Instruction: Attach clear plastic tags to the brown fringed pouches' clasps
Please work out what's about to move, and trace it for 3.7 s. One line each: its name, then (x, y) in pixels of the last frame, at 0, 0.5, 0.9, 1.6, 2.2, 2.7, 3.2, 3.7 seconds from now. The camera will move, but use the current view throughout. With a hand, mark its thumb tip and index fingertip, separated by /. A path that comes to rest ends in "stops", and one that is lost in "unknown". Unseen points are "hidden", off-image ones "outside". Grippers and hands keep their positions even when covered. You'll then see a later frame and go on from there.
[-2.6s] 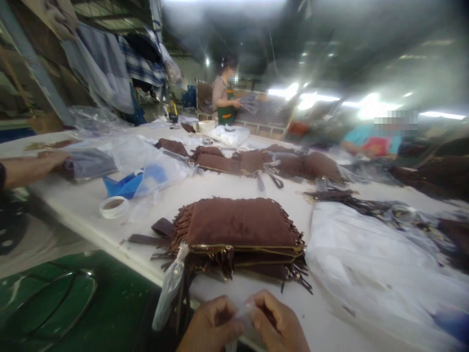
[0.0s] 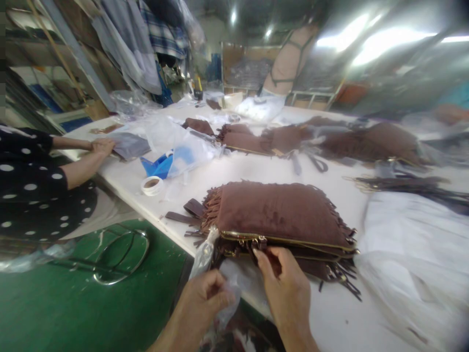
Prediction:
small clear plastic sleeve: (229, 288) (230, 300) (238, 301) (252, 280) (260, 273) (259, 273) (261, 265) (264, 262)
left hand: (237, 294)/(225, 299) (237, 299)/(225, 301) (244, 296)/(232, 298) (251, 263)/(256, 278) (252, 260)/(260, 261) (256, 258)/(263, 272) (253, 251)/(263, 261) (260, 246)/(269, 252)
right hand: (261, 255)/(265, 256) (257, 256)/(259, 268) (254, 258)/(257, 267) (270, 274)/(265, 269) (271, 252)/(268, 262) unknown

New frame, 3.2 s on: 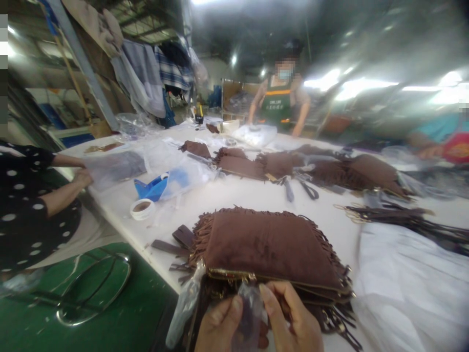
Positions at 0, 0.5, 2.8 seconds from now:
small clear plastic sleeve: (250, 313) (253, 310) (236, 340)
brown fringed pouch: (267, 246) (269, 247) (266, 270)
left hand: (241, 296)/(253, 306) (249, 289)/(259, 295) (236, 322)/(235, 314)

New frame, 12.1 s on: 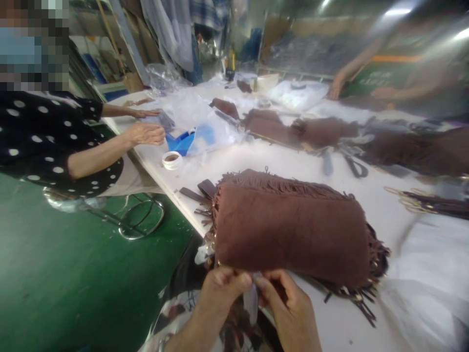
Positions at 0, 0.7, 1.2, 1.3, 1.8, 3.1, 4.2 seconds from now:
small clear plastic sleeve: (251, 299) (251, 299) (255, 309) (256, 310) (258, 310) (248, 298) (248, 299)
brown fringed pouch: (289, 231) (288, 228) (286, 230) (287, 229) (286, 230) (281, 230) (279, 235)
left hand: (253, 276)/(253, 282) (253, 269)/(254, 279) (256, 279)/(259, 280) (256, 280)/(262, 280) (262, 284)/(262, 280) (256, 276)/(255, 281) (253, 282)/(251, 282)
right hand: (259, 278)/(261, 287) (258, 275)/(256, 281) (261, 274)/(255, 282) (260, 275)/(256, 283) (262, 276)/(258, 285) (248, 308)/(258, 287) (253, 299)/(253, 282)

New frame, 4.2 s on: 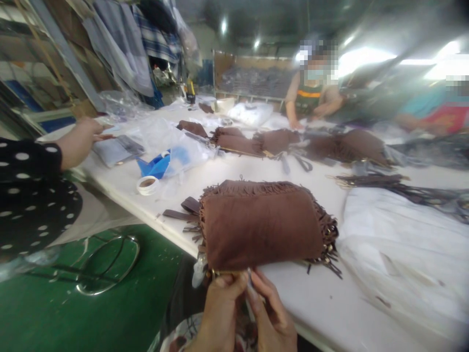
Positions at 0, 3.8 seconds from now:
brown fringed pouch: (262, 228) (374, 144)
left hand: (251, 273)/(250, 276) (222, 242)/(220, 237)
right hand: (254, 289)/(251, 276) (436, 192)/(409, 189)

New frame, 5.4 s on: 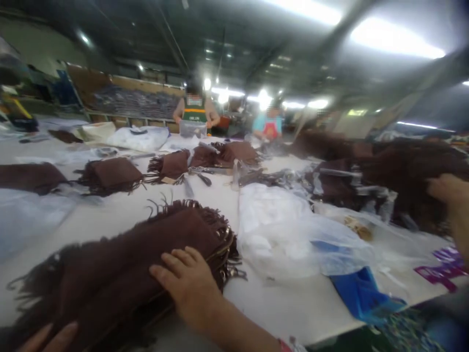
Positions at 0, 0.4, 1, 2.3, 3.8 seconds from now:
large bag of plastic sleeves: (289, 233) (289, 233) (289, 233) (283, 213) (289, 225)
blue tape dispenser: (355, 288) (355, 288) (355, 288) (357, 261) (371, 283)
right hand: (164, 285)/(152, 267) (205, 276)/(198, 265) (312, 253)/(306, 236) (321, 282)/(314, 267) (330, 276)/(325, 279)

